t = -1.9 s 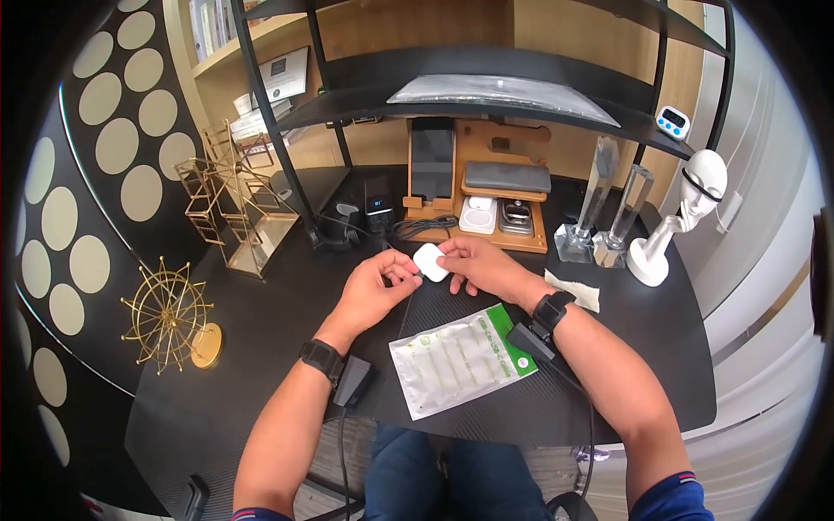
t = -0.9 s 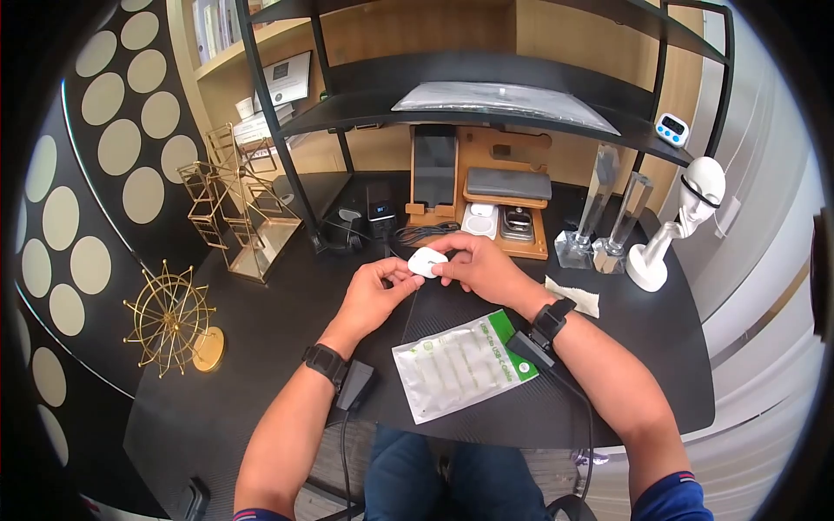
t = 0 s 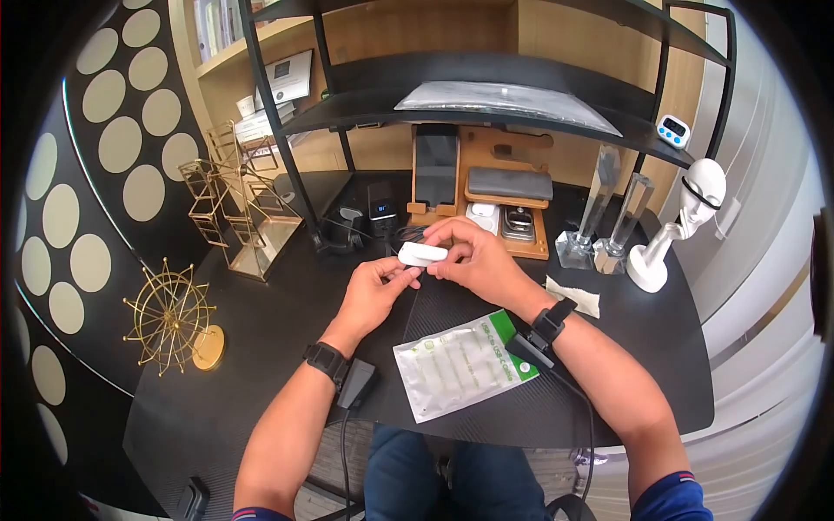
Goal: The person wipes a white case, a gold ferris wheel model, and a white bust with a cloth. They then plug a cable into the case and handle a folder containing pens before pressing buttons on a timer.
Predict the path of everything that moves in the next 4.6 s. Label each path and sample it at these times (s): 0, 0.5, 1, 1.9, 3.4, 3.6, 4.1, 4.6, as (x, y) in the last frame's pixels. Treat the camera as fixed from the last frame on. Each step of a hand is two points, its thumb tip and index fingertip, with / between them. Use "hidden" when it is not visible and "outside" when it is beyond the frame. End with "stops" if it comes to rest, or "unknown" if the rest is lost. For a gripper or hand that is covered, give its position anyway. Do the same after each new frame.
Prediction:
white earbud case: (422, 254) (413, 271) (412, 275) (422, 279) (441, 267) stops
left hand: (418, 274)/(423, 273) (400, 275)/(412, 260) (402, 273)/(414, 259) (408, 278)/(421, 263) (423, 290)/(425, 279) stops
right hand: (433, 263)/(428, 246) (432, 287)/(421, 269) (426, 293)/(414, 250) (419, 297)/(412, 262) (438, 267)/(442, 263) stops

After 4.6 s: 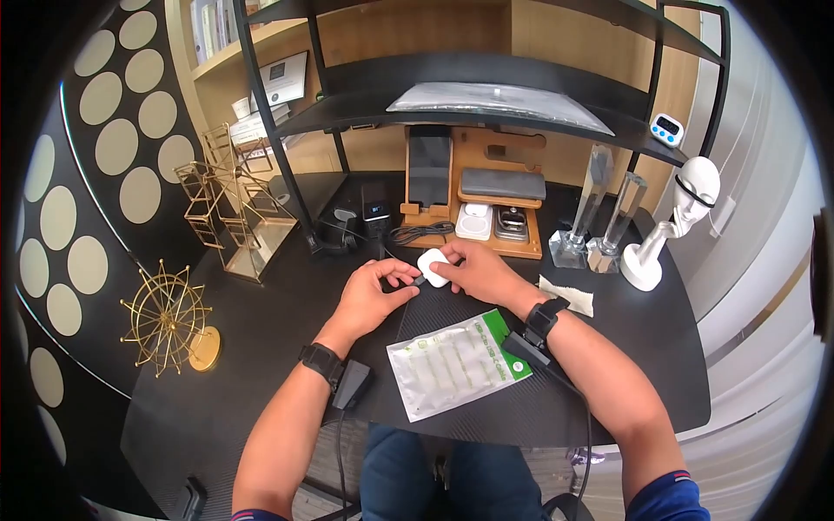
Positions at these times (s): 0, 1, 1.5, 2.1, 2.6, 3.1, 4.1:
white earbud case: (434, 267) (440, 259) (446, 254) (448, 270) stops
thin black cable with yellow tip: (412, 237) (401, 258) (406, 249) (412, 235) (407, 238) (400, 238) (399, 235)
left hand: (413, 293)/(416, 277) (388, 277)/(393, 266) (397, 278)/(403, 258) (399, 280)/(401, 242) (390, 274)/(395, 247) (380, 272)/(383, 257) (383, 271)/(381, 248)
right hand: (431, 268)/(437, 263) (440, 255)/(447, 255) (445, 241)/(454, 249) (446, 247)/(452, 230) (445, 254)/(432, 230) (448, 260)/(421, 228) (446, 267)/(420, 256)

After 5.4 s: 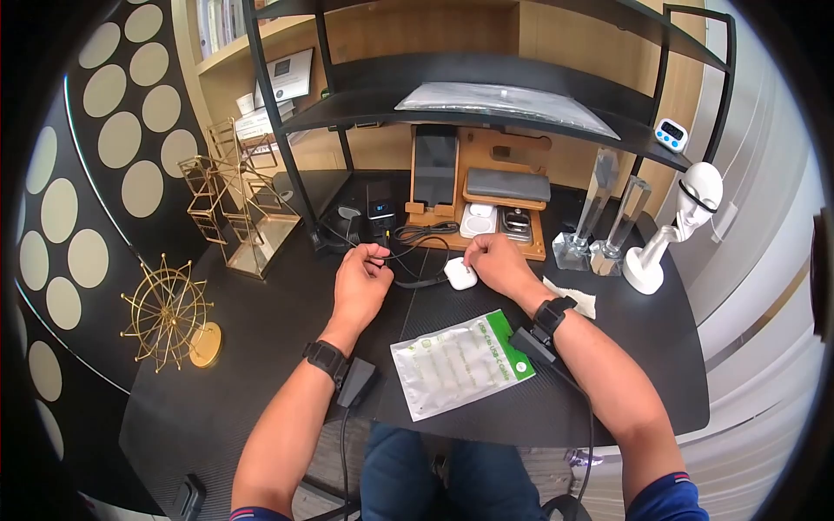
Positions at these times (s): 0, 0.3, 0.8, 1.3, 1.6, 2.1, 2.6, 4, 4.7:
left hand: (386, 271)/(383, 255) (389, 275)/(386, 261) (394, 256)/(380, 263) (397, 263)/(385, 270) stops

